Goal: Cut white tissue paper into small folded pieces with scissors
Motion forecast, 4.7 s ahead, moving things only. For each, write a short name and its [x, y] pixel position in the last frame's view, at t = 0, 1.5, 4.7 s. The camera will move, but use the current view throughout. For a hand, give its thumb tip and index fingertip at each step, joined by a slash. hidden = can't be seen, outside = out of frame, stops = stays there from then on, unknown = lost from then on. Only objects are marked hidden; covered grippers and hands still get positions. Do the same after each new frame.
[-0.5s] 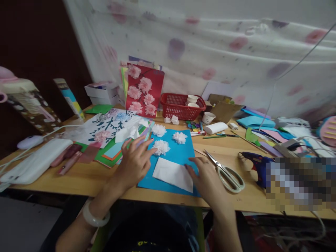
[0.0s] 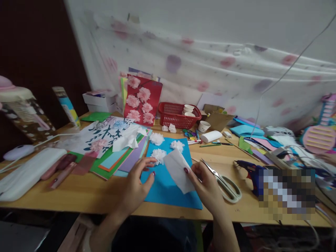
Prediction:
white tissue paper: [178, 170] [183, 181] [168, 163]
scissors with pale green handles: [222, 181] [222, 181] [206, 213]
left hand: [154, 172]/[158, 163] [178, 189]/[185, 176] [166, 171]/[164, 153]
right hand: [187, 168]/[191, 176] [192, 177]/[189, 180] [226, 215]/outside

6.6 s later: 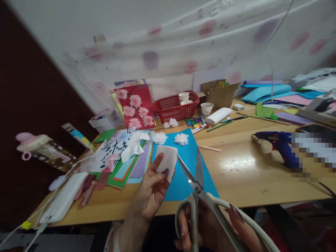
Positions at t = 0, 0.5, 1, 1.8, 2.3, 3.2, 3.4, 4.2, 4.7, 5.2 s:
white tissue paper: [167, 162] [168, 164] [165, 161] [165, 164] [159, 160] [171, 165] [170, 165] [177, 172] [177, 172] [186, 184]
scissors with pale green handles: hidden [205, 206] [205, 203] [204, 198] [205, 197] [206, 194] [206, 193] [207, 192] stops
left hand: [167, 169]/[161, 150] [167, 173]/[161, 152] [170, 177]/[163, 165] [167, 181]/[167, 168] [162, 179]/[161, 160] [173, 186]/[174, 169] [172, 186]/[173, 168] [179, 194]/[183, 180] [177, 193]/[180, 179] [177, 202]/[191, 193]

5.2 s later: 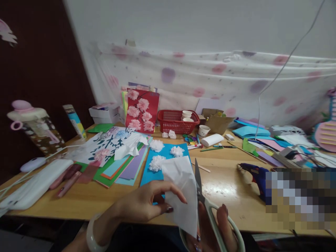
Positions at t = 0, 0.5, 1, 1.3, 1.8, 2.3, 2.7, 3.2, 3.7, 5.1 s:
white tissue paper: [181, 193] [180, 191] [179, 192] [174, 186] [178, 198] [181, 195] [180, 185] [173, 189] [182, 176] [187, 196]
scissors with pale green handles: [202, 204] [201, 200] [218, 190] [224, 185] [227, 189] stops
left hand: [169, 210]/[185, 203] [172, 209]/[185, 202] [169, 212]/[184, 201] [163, 200]/[179, 184] [169, 209]/[186, 185] [176, 184]/[172, 159] [165, 170]/[175, 170] [161, 165]/[171, 165] [170, 175]/[173, 172] [176, 191]/[180, 188]
right hand: [216, 201]/[187, 222] [213, 201]/[195, 233] unknown

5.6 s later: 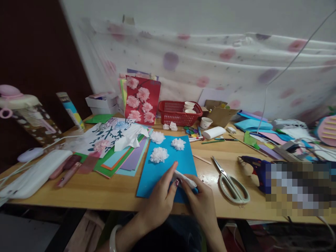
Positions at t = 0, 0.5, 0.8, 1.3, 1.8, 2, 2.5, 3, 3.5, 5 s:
white tissue paper: [185, 180] [185, 180] [183, 182] [184, 188] [186, 187] [175, 169] [162, 160] [160, 161] [160, 161] [164, 164]
scissors with pale green handles: [228, 180] [228, 180] [228, 180] [228, 180] [228, 180] [228, 178] [226, 183] [193, 198] [188, 194] [190, 199]
left hand: [177, 181]/[177, 164] [176, 177]/[176, 166] [177, 175]/[178, 177] [183, 178]/[178, 176] [181, 186]/[184, 188] [172, 175]/[169, 168] [157, 169]/[157, 160] [156, 170]/[155, 159] [156, 170]/[156, 159] [161, 176]/[160, 167]
right hand: [182, 179]/[179, 178] [182, 179]/[177, 177] [184, 179]/[179, 180] [198, 175]/[193, 187] [203, 174]/[197, 180] [223, 176]/[224, 177] [228, 184]/[230, 193] [221, 208]/[178, 201] [222, 195]/[182, 198] [206, 202]/[186, 225]

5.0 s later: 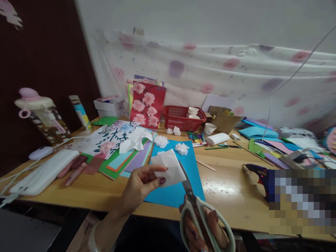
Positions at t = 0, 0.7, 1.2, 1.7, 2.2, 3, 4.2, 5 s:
white tissue paper: [169, 168] [178, 178] [176, 177] [179, 183] [174, 177] [184, 184] [188, 186] [177, 192]
scissors with pale green handles: [194, 204] [201, 204] [197, 201] [211, 195] [221, 190] stops
left hand: [166, 180]/[165, 171] [176, 191]/[177, 179] [174, 188]/[175, 177] [178, 194]/[178, 181] [171, 187]/[173, 177] [170, 202]/[175, 189] [175, 183]/[175, 170] [173, 183]/[174, 184]
right hand: [211, 208]/[190, 232] [218, 200]/[190, 212] [211, 199]/[189, 221] unknown

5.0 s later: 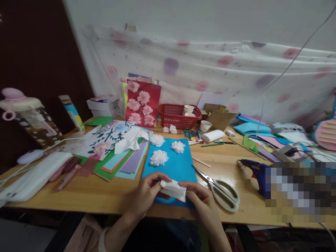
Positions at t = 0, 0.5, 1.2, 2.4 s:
white tissue paper: [173, 190] [174, 191] [177, 180] [176, 182]
left hand: [168, 181]/[170, 182] [170, 183]/[167, 183] [174, 182]/[168, 173] [173, 181]/[172, 177]
right hand: [185, 188]/[179, 186] [186, 192]/[183, 196] [187, 190]/[179, 188] [175, 192]/[173, 192]

